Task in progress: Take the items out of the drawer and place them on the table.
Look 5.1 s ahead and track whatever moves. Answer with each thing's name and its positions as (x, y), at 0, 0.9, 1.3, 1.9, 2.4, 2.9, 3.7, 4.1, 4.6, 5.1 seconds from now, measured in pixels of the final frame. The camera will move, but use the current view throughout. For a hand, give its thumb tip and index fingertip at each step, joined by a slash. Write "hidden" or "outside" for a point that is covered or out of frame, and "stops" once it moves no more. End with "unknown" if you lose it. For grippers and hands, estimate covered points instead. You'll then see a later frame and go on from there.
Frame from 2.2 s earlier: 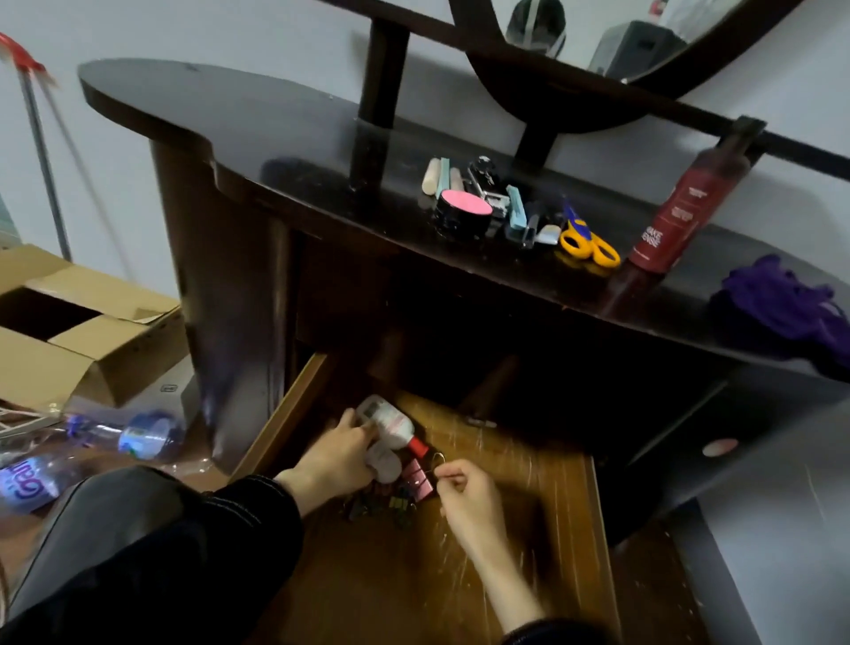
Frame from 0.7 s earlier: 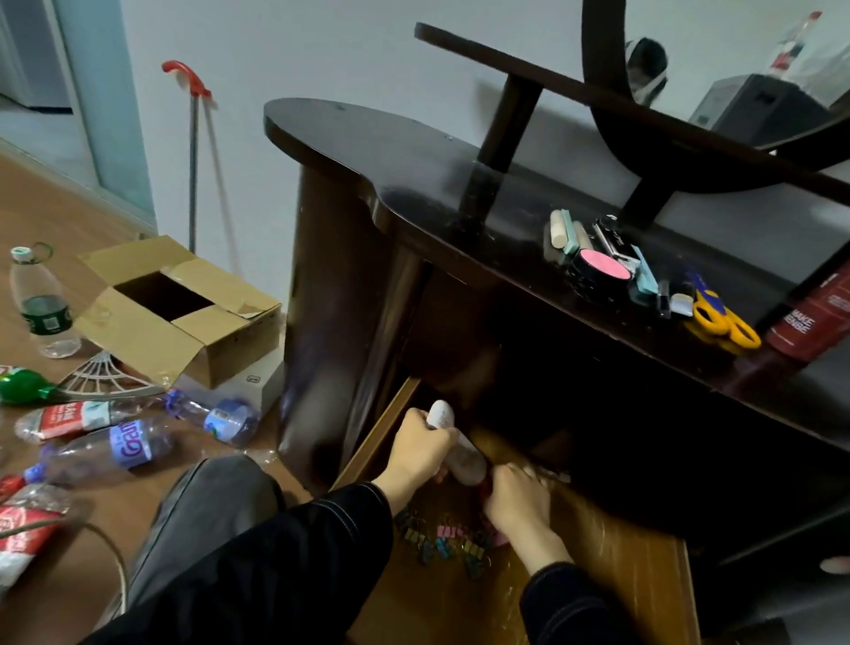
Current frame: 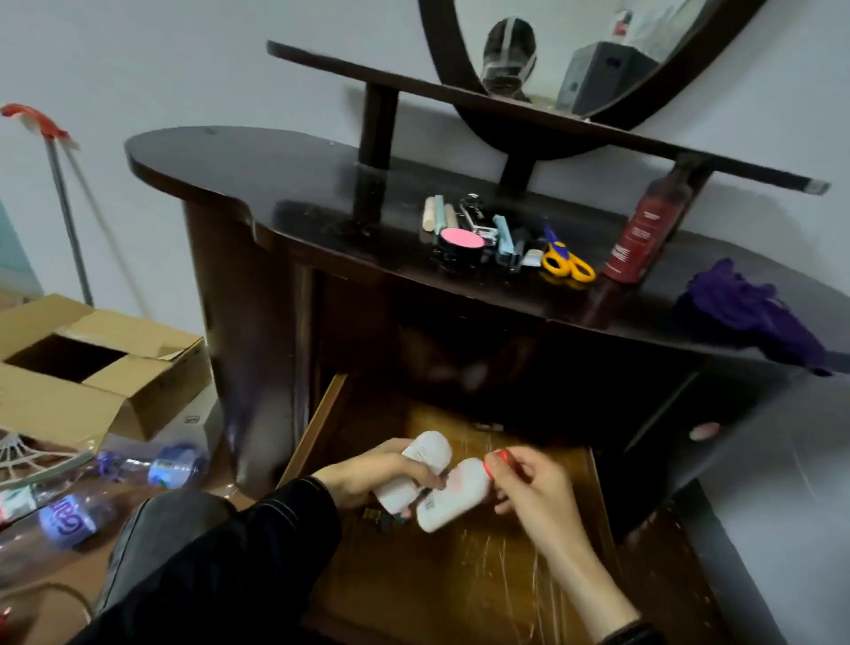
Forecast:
white bottle with red cap: (456, 493) (675, 286) (627, 264) (610, 264) stops
white rounded bottle: (413, 471) (567, 239) (551, 242) (578, 233) (630, 233) (647, 255) (650, 271) stops
bunch of teal, pink and yellow binder clips: hidden hidden hidden hidden hidden hidden (436, 530) (417, 509) (400, 490) (387, 476)
left hand: (443, 488)/(440, 478) (613, 219)/(587, 230) (566, 213)/(566, 221) (575, 219)/(569, 189) (576, 203)/(566, 186) (586, 227)/(586, 238) (445, 428)/(453, 425) (401, 472)/(405, 472) (393, 464)/(398, 471) (394, 445)/(408, 467)
right hand: (491, 458)/(486, 460) (703, 269)/(712, 268) (666, 250)/(651, 259) (669, 216)/(657, 222) (664, 230)/(658, 226) (668, 257)/(671, 259) (553, 427)/(539, 429) (455, 490)/(448, 488) (439, 513)/(432, 497) (437, 460)/(433, 454)

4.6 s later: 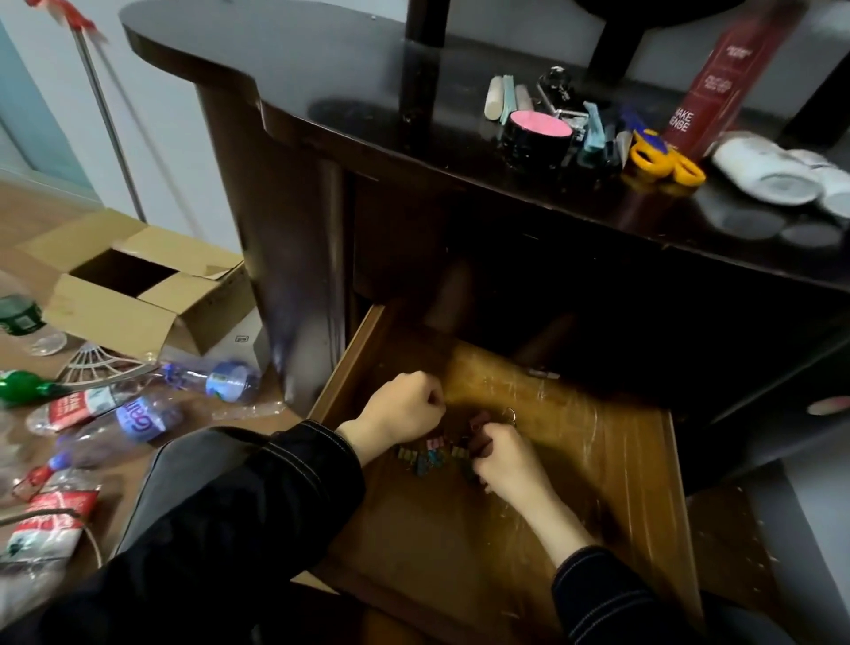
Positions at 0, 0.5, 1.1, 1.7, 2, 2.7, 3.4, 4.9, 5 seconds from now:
bunch of teal, pink and yellow binder clips: (438, 437) (426, 417) (412, 406) (419, 409) (414, 396) hidden hidden (398, 100) (398, 100)
small blue binder clip: hidden hidden hidden (467, 447) (467, 433) (469, 383) (432, 127) (440, 118) (440, 118)
left hand: (433, 405)/(437, 414) (435, 386)/(449, 410) (425, 386)/(434, 399) (440, 386)/(436, 400) (433, 382)/(422, 392) (433, 347)/(428, 388) (414, 30)/(381, 83) (397, 402)/(408, 398) (400, 405)/(408, 405)
right hand: (479, 459)/(473, 442) (482, 407)/(479, 400) (457, 439)/(455, 440) (475, 400)/(469, 397) (469, 442)/(458, 415) (477, 374)/(471, 367) (449, 103)/(429, 87) (442, 463)/(430, 418) (449, 462)/(432, 425)

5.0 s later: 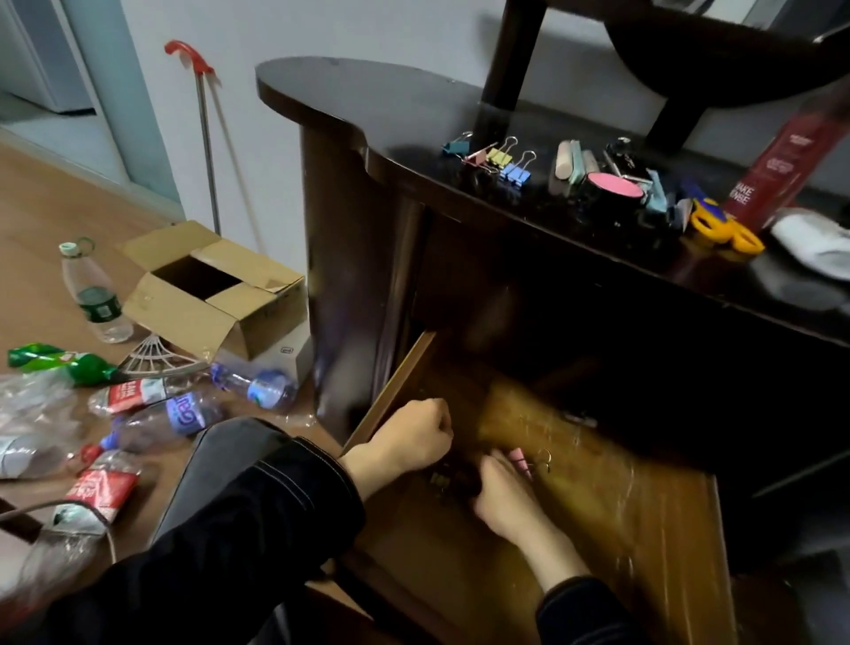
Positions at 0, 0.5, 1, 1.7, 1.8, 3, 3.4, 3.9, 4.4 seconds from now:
bunch of small multicolored binder clips: (446, 481) (446, 481) (446, 481) (446, 481) (446, 481) (427, 434) (424, 439) (432, 445) (430, 427)
left hand: (440, 430)/(447, 430) (439, 436)/(443, 443) (441, 439)/(446, 448) (452, 427)/(454, 442) (453, 409)/(459, 439) (446, 418)/(448, 432) (447, 420)/(450, 434) (453, 426)/(455, 449) (455, 414)/(445, 425)
right hand: (479, 494)/(465, 455) (472, 489)/(469, 459) (487, 481)/(474, 471) (489, 462)/(482, 458) (480, 444)/(476, 440) (462, 483)/(454, 480) (477, 477)/(468, 477) (451, 440)/(443, 435) (454, 474)/(455, 462)

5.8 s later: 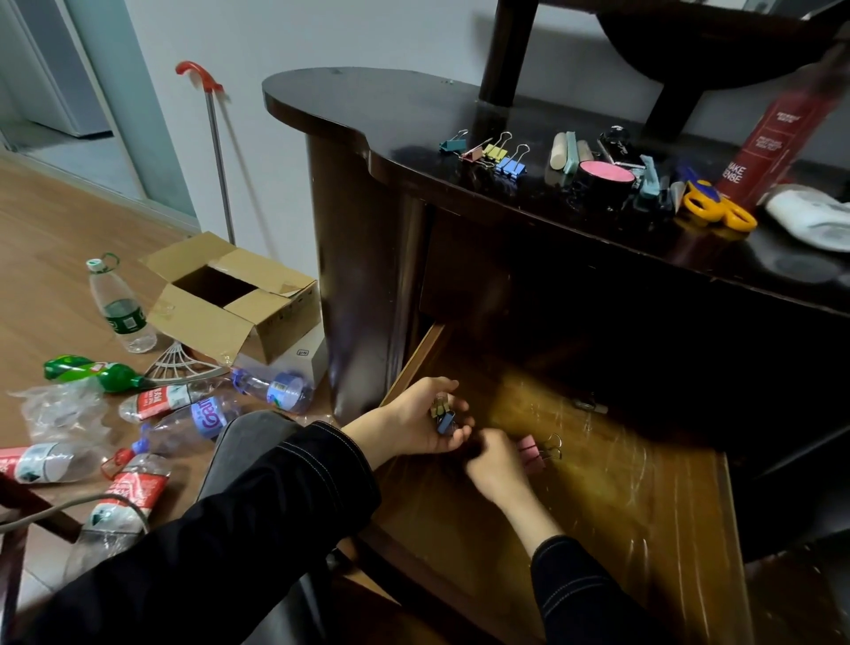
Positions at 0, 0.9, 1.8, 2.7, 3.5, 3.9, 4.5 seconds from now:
large pink binder clip: (531, 453) (531, 453) (529, 440) (611, 177) (649, 178) (662, 131) (521, 126)
bunch of small multicolored binder clips: (444, 416) (440, 427) (440, 425) hidden (532, 146) (530, 151) (518, 142)
left hand: (459, 388)/(465, 410) (466, 411)/(454, 425) (467, 396)/(452, 414) (540, 125)/(510, 144) (559, 156)/(535, 134) (557, 168)/(536, 150) (529, 152)/(506, 152)
right hand: (473, 458)/(461, 450) (552, 411)/(548, 402) (551, 422)/(541, 427) (596, 141)/(610, 169) (643, 138)/(642, 158) (689, 92)/(680, 113) (534, 107)/(532, 116)

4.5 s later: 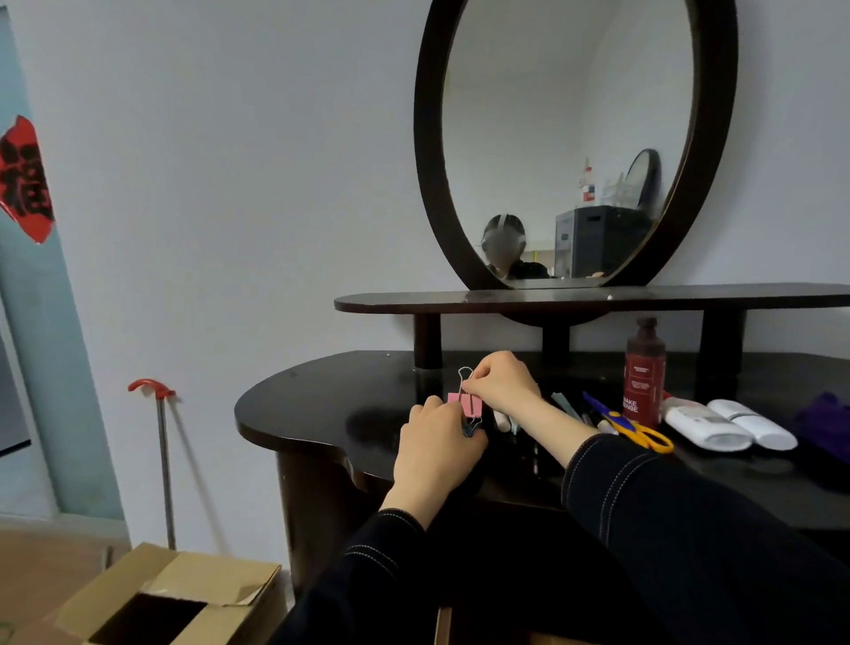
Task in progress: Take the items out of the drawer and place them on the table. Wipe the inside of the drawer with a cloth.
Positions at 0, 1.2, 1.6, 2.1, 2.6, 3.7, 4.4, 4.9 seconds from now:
bunch of small multicolored binder clips: (470, 426) (454, 442) stops
small clear bottle with white cap: hidden outside outside outside (543, 463) stops
purple cloth: (826, 424) (826, 424) (826, 424) (826, 424) (826, 424) (826, 424) (835, 431) outside
left hand: (481, 428)/(462, 430) outside outside outside/(584, 636) (514, 544)/(519, 492) (697, 483)/(692, 487) (689, 485)/(694, 490) outside
right hand: (469, 386)/(470, 395) outside/(614, 627) outside outside (537, 463)/(531, 442) (790, 454)/(765, 446) (831, 436)/outside outside

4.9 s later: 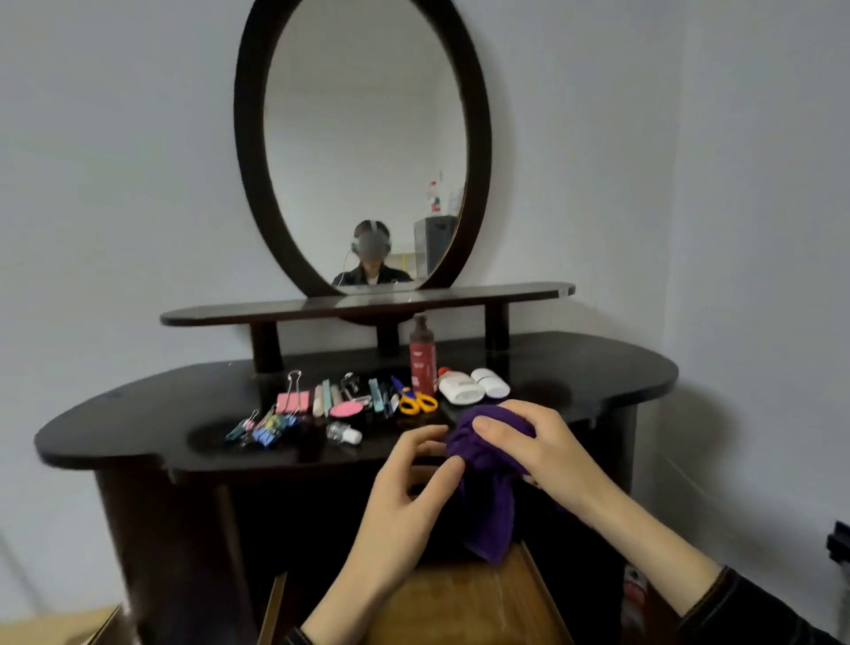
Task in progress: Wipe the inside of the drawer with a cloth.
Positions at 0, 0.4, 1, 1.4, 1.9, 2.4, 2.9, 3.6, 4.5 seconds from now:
purple cloth: (485, 472) (409, 618) outside outside (374, 612) hidden hidden hidden hidden
left hand: (462, 463)/(461, 434) (406, 588)/(404, 579) (296, 633)/(290, 600) outside (280, 628)/(262, 639) (281, 618)/(266, 634) stops
right hand: (473, 422)/(475, 435) (399, 567)/(388, 573) outside/(385, 643) (363, 633)/(368, 621) (362, 616)/(360, 587) (342, 590)/(337, 572) (344, 582)/(341, 572) (361, 637)/(333, 613) (350, 640)/(323, 628)

